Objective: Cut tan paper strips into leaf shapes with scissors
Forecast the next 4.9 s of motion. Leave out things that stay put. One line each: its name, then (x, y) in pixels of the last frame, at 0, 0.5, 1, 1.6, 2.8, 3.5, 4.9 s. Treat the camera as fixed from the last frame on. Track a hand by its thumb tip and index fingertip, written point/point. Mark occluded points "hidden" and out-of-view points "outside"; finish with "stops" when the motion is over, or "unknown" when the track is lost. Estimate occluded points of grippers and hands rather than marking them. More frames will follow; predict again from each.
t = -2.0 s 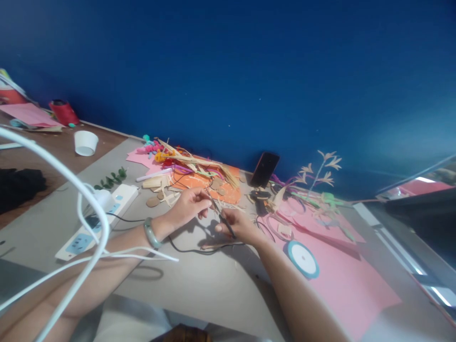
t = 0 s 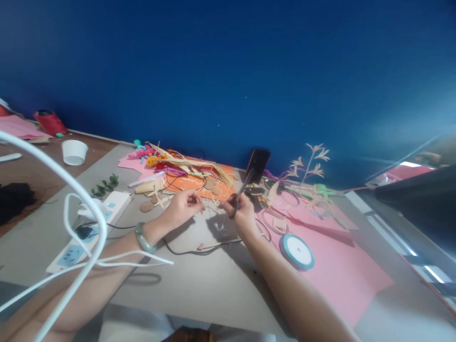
black-handled scissors: (238, 196) (245, 192) (235, 196) (236, 195) (226, 201) (232, 198) (215, 212)
left hand: (204, 205)/(200, 205) (177, 200)/(180, 202) (195, 210)/(196, 213) (200, 214)/(203, 217) (207, 204)/(203, 206) (209, 206)/(204, 208) (203, 195)/(200, 197)
right hand: (220, 199)/(231, 202) (236, 198)/(243, 196) (236, 204)/(238, 202) (237, 205)/(240, 202) (210, 212)/(219, 209) (212, 209)/(223, 205) (208, 220)/(222, 217)

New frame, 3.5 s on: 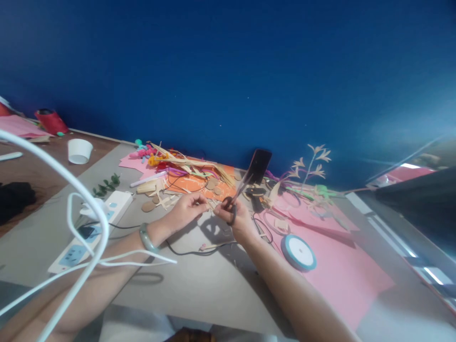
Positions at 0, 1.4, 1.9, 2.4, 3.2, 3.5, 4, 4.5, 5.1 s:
black-handled scissors: (234, 199) (217, 212) (216, 213) (216, 213) (220, 213) (226, 203) (234, 199) (234, 200) (213, 213)
small tan paper strip: (211, 204) (205, 196) (206, 198) (206, 199) (206, 197) (208, 201) (214, 204) (211, 202) (203, 193)
left hand: (211, 207)/(206, 208) (206, 195)/(203, 198) (205, 198)/(202, 199) (205, 197)/(202, 200) (207, 198)/(203, 200) (208, 200)/(204, 201) (212, 212)/(212, 210) (212, 208)/(210, 210) (205, 197)/(202, 197)
right hand: (215, 209)/(225, 206) (210, 221)/(224, 218) (208, 226)/(223, 221) (208, 225)/(224, 221) (211, 223)/(228, 223) (214, 212)/(228, 213) (214, 210)/(224, 206) (214, 207)/(224, 207) (203, 221)/(213, 220)

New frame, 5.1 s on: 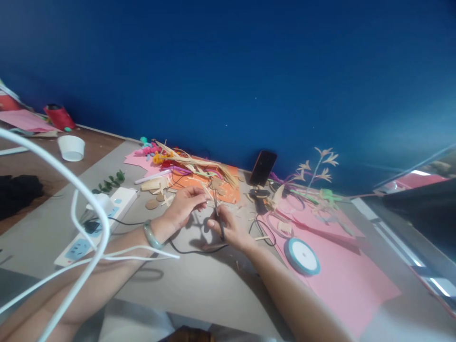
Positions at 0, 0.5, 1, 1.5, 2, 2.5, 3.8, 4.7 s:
black-handled scissors: (217, 213) (217, 213) (217, 213) (217, 214) (218, 213) (221, 211) (217, 213) (237, 202)
small tan paper strip: (208, 193) (207, 192) (207, 193) (207, 193) (209, 195) (212, 201) (209, 198) (216, 212)
left hand: (210, 196)/(206, 197) (209, 198)/(207, 198) (208, 198)/(206, 198) (209, 197)/(205, 197) (209, 197)/(206, 198) (212, 204)/(210, 201) (211, 196)/(208, 204) (215, 216)/(215, 216)
right hand: (207, 221)/(216, 220) (205, 225)/(220, 221) (205, 227)/(220, 221) (206, 228)/(221, 223) (207, 222)/(223, 222) (210, 220)/(221, 217) (207, 224)/(221, 222) (218, 210)/(228, 206)

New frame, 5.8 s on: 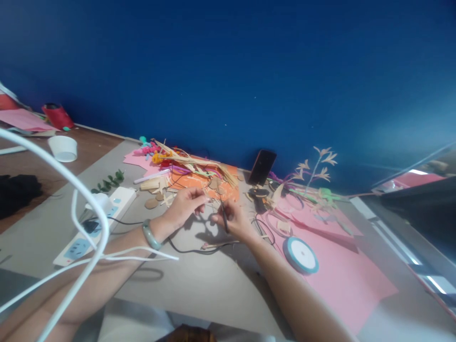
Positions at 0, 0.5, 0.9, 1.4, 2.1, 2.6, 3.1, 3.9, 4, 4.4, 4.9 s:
black-handled scissors: (223, 208) (217, 214) (217, 214) (218, 214) (235, 200) (237, 200) (239, 199) (219, 212) (219, 212) (219, 211) (237, 200)
left hand: (209, 198)/(206, 202) (207, 197)/(205, 198) (206, 197)/(204, 199) (207, 196)/(204, 199) (210, 201)/(211, 207) (210, 200)/(212, 205) (216, 206)/(213, 206) (210, 199)/(207, 203) (209, 200)/(207, 203) (211, 199)/(207, 203) (213, 201)/(210, 207)
right hand: (211, 218)/(222, 214) (208, 225)/(223, 219) (207, 228)/(223, 222) (208, 228)/(223, 223) (215, 210)/(224, 208) (218, 209)/(225, 209) (220, 208)/(225, 208) (212, 224)/(227, 219) (211, 224)/(227, 219) (210, 221)/(227, 219) (221, 206)/(226, 206)

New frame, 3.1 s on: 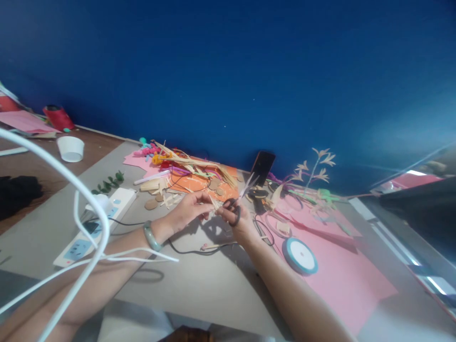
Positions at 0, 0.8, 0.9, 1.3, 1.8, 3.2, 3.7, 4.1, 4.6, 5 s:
black-handled scissors: (238, 200) (219, 213) (218, 213) (219, 212) (237, 201) (221, 213) (221, 216) (221, 217) (221, 215) (219, 212)
small tan paper strip: (215, 203) (209, 198) (209, 198) (211, 199) (214, 204) (208, 196) stops
left hand: (215, 207)/(212, 207) (209, 200)/(206, 204) (209, 201)/(207, 204) (210, 200)/(207, 204) (213, 202)/(209, 208) (210, 199)/(209, 203) stops
right hand: (219, 209)/(224, 209) (211, 225)/(226, 220) (211, 225)/(226, 220) (210, 222)/(227, 220) (220, 207)/(225, 207) (214, 225)/(223, 220) (215, 229)/(228, 225) (215, 230)/(229, 224) (215, 229)/(229, 224) (211, 224)/(223, 225)

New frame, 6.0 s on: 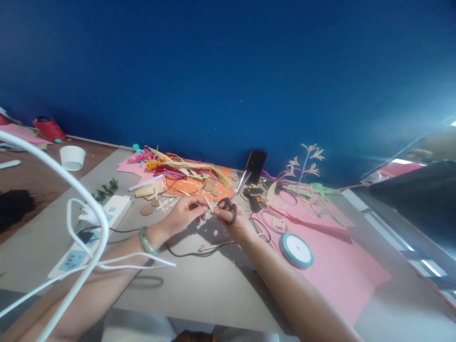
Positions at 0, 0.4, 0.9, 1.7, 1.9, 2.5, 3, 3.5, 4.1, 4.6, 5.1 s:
black-handled scissors: (232, 199) (230, 201) (214, 215) (213, 215) (213, 213) (244, 202) (256, 215) (259, 223) (259, 218) (272, 228) (277, 226)
small tan paper strip: (210, 204) (209, 209) (202, 197) stops
thin tan stick with pink tip: (216, 245) (216, 245) (216, 245) (216, 245) (216, 245) (216, 245) (216, 245) (216, 245) (216, 245) (216, 245) (223, 237)
left hand: (209, 209)/(208, 213) (209, 209)/(206, 214) (203, 202)/(202, 207) (203, 201)/(202, 207) (204, 200)/(202, 207) (204, 203)/(197, 204) (201, 200)/(197, 199) (203, 202)/(199, 203) stops
right hand: (214, 210)/(222, 208) (211, 210)/(221, 209) (205, 226)/(220, 221) (205, 229)/(221, 221) (204, 225)/(219, 221) (237, 215)/(249, 206) (263, 219)/(265, 214) (270, 228)/(271, 228) (274, 223)/(277, 222) (281, 227)/(282, 229) (247, 237)/(241, 237)

